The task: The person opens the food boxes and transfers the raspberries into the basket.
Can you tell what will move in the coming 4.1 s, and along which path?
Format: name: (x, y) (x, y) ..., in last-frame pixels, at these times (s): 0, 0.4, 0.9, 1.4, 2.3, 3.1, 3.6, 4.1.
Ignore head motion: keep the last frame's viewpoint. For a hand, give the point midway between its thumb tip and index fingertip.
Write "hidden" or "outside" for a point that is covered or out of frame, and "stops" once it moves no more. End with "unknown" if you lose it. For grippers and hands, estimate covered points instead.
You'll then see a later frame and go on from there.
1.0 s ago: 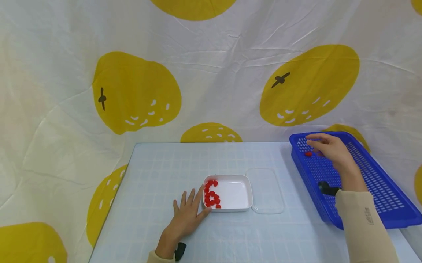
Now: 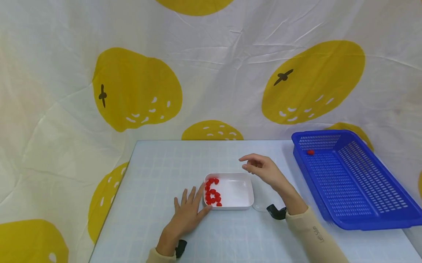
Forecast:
red raspberry: (217, 194) (217, 194) (217, 194) (217, 195) (218, 193) (223, 185) (235, 176) (256, 166)
right hand: (242, 164) (226, 178) (217, 190) (215, 194) (217, 194) (222, 186) (235, 177) (258, 166)

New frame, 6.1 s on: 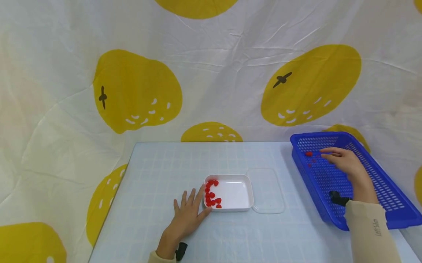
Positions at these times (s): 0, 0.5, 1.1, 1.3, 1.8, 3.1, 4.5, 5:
red raspberry: (218, 201) (218, 201) (218, 201) (218, 201) (218, 201) (219, 201) (229, 179) (255, 165)
right hand: (324, 152) (304, 148) (249, 169) (238, 175) (224, 185) (219, 201) (230, 181) (257, 166)

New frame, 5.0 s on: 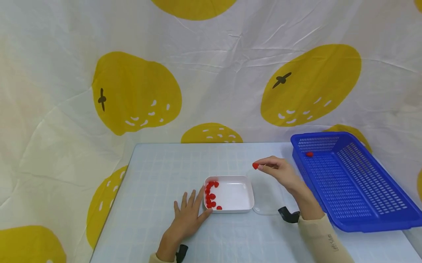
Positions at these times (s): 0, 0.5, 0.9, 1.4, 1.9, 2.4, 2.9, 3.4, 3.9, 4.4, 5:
red raspberry: (255, 166) (289, 152) (310, 147) (318, 152) (311, 161) hidden hidden hidden hidden hidden hidden
right hand: (257, 167) (293, 153) (314, 148) (321, 154) (318, 156) (309, 147) (269, 159) (235, 175) (219, 186) (213, 192) (211, 197)

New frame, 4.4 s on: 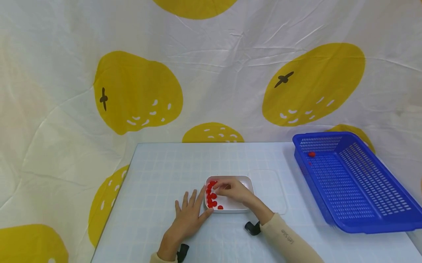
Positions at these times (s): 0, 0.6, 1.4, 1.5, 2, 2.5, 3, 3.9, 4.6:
red raspberry: (214, 196) (213, 195) (213, 196) (213, 196) (214, 194) (217, 187) (227, 180) (259, 165) (307, 152)
right hand: (214, 192) (212, 196) (212, 198) (213, 199) (212, 196) (215, 189) (226, 182) (259, 166) (309, 155)

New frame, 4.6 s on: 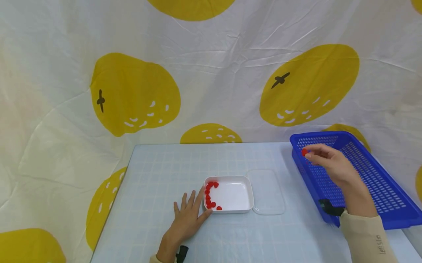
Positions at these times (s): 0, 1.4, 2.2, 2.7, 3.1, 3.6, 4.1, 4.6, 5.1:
red raspberry: (213, 205) (213, 205) (213, 205) (213, 205) (213, 205) (213, 204) (213, 204) (214, 200) (217, 194)
right hand: (306, 154) (307, 147) (248, 166) (224, 184) (215, 199) (212, 206) (212, 206) (214, 201) (217, 194)

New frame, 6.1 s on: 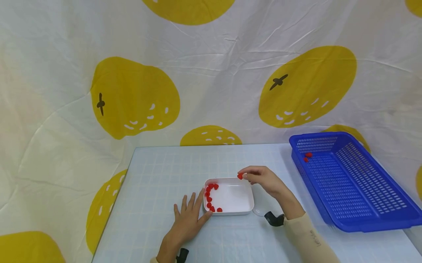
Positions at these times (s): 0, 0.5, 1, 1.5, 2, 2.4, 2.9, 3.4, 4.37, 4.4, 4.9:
red raspberry: (240, 176) (263, 164) (293, 153) (315, 148) (313, 155) hidden hidden hidden hidden hidden hidden
right hand: (241, 176) (265, 163) (296, 153) (319, 150) (316, 155) (316, 151) (291, 153) (250, 170) (219, 201) (218, 202) (217, 212)

